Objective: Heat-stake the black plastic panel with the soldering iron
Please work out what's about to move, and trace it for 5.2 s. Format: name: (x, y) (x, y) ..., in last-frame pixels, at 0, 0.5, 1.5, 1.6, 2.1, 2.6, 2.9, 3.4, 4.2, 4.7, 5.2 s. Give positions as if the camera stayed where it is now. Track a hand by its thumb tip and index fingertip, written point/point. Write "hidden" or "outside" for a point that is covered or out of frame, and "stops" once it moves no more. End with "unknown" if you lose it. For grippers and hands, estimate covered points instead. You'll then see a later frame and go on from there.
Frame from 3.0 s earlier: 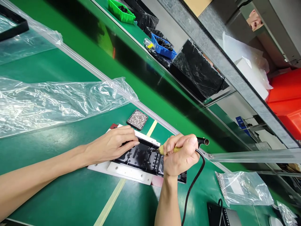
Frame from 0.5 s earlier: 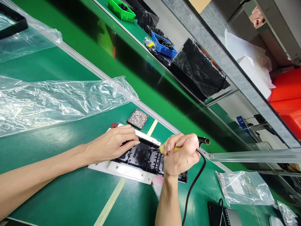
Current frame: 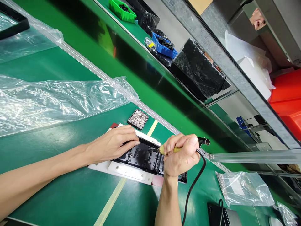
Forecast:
right hand: (192, 135)/(178, 149) (192, 135)/(178, 149) (193, 134)/(179, 148) (193, 134)/(178, 148) (193, 135)/(178, 149) (193, 135)/(179, 149) (194, 135)/(178, 149) (193, 135)/(179, 149) (193, 134)/(179, 148) (193, 134)/(179, 147) (190, 136)/(181, 143)

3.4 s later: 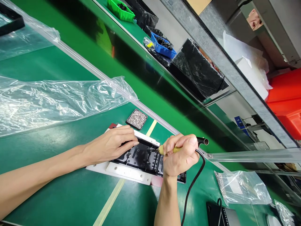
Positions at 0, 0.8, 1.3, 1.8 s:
right hand: (192, 135)/(178, 149) (192, 134)/(177, 148) (192, 134)/(178, 147) (189, 136)/(180, 143)

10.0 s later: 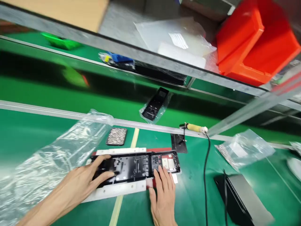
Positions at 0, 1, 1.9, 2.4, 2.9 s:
yellow-handled soldering iron: (193, 127) (193, 127) (207, 141) (175, 164) (155, 174)
right hand: (152, 186)/(154, 170) (168, 178)/(165, 167) (212, 139)/(216, 134) (186, 157)/(181, 159) (163, 164)/(157, 177)

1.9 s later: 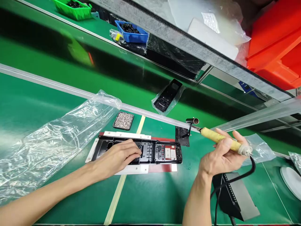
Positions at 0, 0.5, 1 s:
yellow-handled soldering iron: (220, 139) (186, 157) (166, 163)
left hand: (138, 153)/(141, 154) (137, 157)/(142, 157) (129, 158)/(140, 154)
right hand: (230, 139)/(233, 134) (202, 152)/(197, 153) (180, 155)/(170, 166)

